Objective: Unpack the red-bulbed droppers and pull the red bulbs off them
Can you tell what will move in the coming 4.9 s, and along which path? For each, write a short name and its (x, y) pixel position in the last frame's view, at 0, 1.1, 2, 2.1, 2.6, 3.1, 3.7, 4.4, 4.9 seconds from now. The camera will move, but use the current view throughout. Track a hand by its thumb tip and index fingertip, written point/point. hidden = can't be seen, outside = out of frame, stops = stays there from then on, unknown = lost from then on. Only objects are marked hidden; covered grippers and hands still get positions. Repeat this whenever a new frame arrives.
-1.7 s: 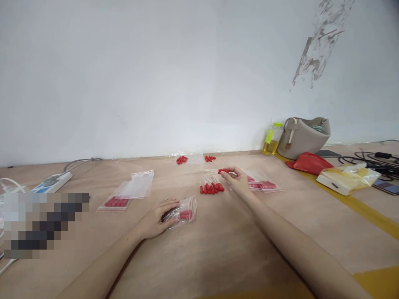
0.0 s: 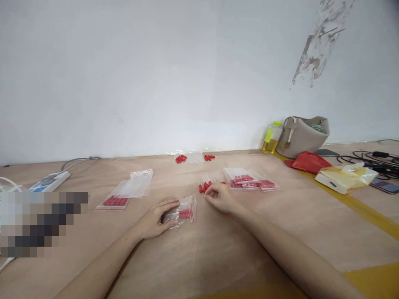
clear zip bag: (181, 213) (182, 221) (178, 211) (172, 213) (171, 216) (164, 212) (141, 183) (139, 187) (139, 187)
bunch of red-bulbed droppers: (183, 213) (192, 221) (218, 178) (225, 168) (218, 181) (215, 186) hidden hidden hidden
left hand: (177, 221)/(181, 203) (183, 233)/(190, 208) (178, 215)/(185, 200) (184, 224)/(191, 206) (165, 204)/(162, 200) (157, 201)/(153, 204) (132, 178)/(131, 178) (123, 194)/(120, 194) (114, 196)/(105, 198)
right hand: (207, 195)/(206, 196) (196, 232)/(196, 222) (222, 175)/(220, 173) (228, 166)/(226, 163) (220, 183)/(213, 180) (212, 190)/(210, 184) (209, 190)/(208, 181) (214, 181)/(216, 184) (216, 184)/(215, 184)

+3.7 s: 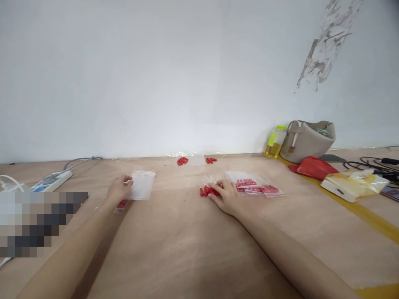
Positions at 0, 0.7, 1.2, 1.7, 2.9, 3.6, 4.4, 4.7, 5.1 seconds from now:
clear zip bag: (123, 201) (121, 195) (118, 201) (105, 198) (184, 207) (181, 211) (184, 212) stops
left hand: (132, 180)/(132, 180) (123, 195)/(119, 195) (114, 197)/(105, 199) (101, 199)/(91, 202) (190, 214)/(194, 198) (189, 211)/(192, 198) (194, 205)/(197, 208) stops
right hand: (210, 194)/(209, 185) (215, 185)/(218, 188) (218, 188)/(217, 188) (219, 187)/(217, 187) (194, 212)/(196, 214) (194, 212)/(198, 218) (201, 207)/(202, 213) (203, 213)/(200, 214) (201, 210)/(201, 212)

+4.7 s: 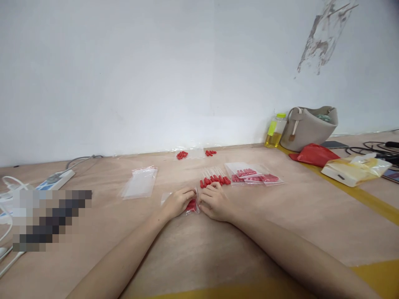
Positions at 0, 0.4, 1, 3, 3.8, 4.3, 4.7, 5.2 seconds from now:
clear zip bag: (182, 203) (181, 204) (181, 203) (180, 204) (179, 205) (179, 206) (175, 208) (175, 207)
bunch of red-bulbed droppers: hidden hidden hidden (188, 202) (196, 200) (199, 194) (209, 168) (197, 186)
left hand: (193, 196)/(196, 201) (192, 197)/(196, 202) (193, 199)/(195, 205) (181, 206)/(184, 201) (179, 207)/(181, 200) (180, 207)/(182, 201) (183, 183)/(186, 189) (200, 177)/(198, 183)
right hand: (203, 204)/(200, 205) (200, 201)/(201, 203) (199, 198)/(199, 204) (188, 211)/(190, 202) (199, 205)/(197, 199) (200, 193)/(205, 190) (211, 172)/(214, 169) (198, 194)/(199, 190)

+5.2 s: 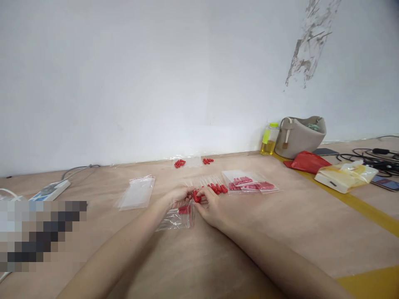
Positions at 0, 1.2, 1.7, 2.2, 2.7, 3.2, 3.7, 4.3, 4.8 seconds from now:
clear zip bag: (174, 218) (174, 218) (176, 214) (174, 221) (176, 220) (171, 223) (166, 223) (167, 226) (156, 211)
bunch of red-bulbed droppers: (182, 210) (182, 210) (182, 211) (181, 219) (194, 212) (200, 204) (207, 175) (200, 188) hidden
left hand: (198, 185)/(196, 192) (190, 181)/(187, 181) (172, 222)/(177, 204) (170, 229)/(178, 210) (170, 229)/(180, 212) (167, 227)/(175, 219) (183, 233)/(189, 212) (162, 212)/(159, 215) (144, 202)/(142, 206)
right hand: (196, 203)/(197, 199) (205, 215)/(202, 211) (194, 212)/(188, 208) (187, 226)/(188, 219) (195, 219)/(192, 212) (205, 202)/(203, 199) (209, 176)/(206, 173) (195, 191)/(196, 192) (240, 176)/(248, 175)

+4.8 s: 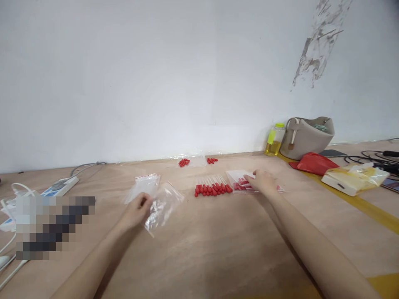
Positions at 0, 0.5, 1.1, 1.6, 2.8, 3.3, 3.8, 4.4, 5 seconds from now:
clear zip bag: (162, 208) (137, 196) (135, 198) stops
clear zip bag: (244, 179) (245, 180) (215, 177) (189, 226) (183, 222) (184, 224) (180, 222) (184, 221) (185, 218)
left hand: (151, 199)/(148, 203) (128, 195)/(122, 192) (155, 199)/(152, 192) (190, 240)/(195, 214) (194, 209)/(198, 212) (195, 209)/(198, 213) (190, 204)/(194, 210) (186, 230)/(190, 205) (184, 224)/(186, 205)
right hand: (245, 175)/(253, 175) (249, 178)/(258, 182) (228, 169)/(230, 174) (199, 219)/(202, 209) (200, 215)/(200, 212) (201, 212)/(202, 216) (202, 215)/(202, 220) (196, 220)/(191, 213) (192, 230)/(194, 205)

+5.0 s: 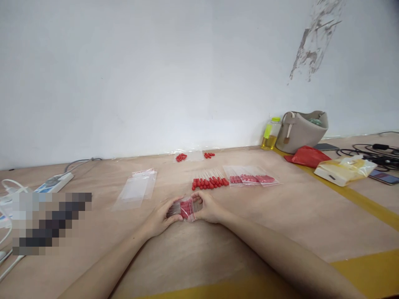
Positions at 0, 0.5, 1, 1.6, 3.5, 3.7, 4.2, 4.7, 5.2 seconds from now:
clear zip bag: (182, 210) (181, 211) (179, 211) (178, 211) (170, 214) stops
bunch of red-bulbed droppers: hidden hidden (187, 210) (187, 209) hidden (187, 182) stops
right hand: (189, 222)/(191, 198) (186, 214)/(186, 205) (184, 219)/(187, 213) (187, 213)/(182, 208) (204, 204)/(199, 200) (207, 201)/(203, 198) (207, 205)/(203, 202) (187, 210)/(184, 209) (189, 217)/(188, 215)

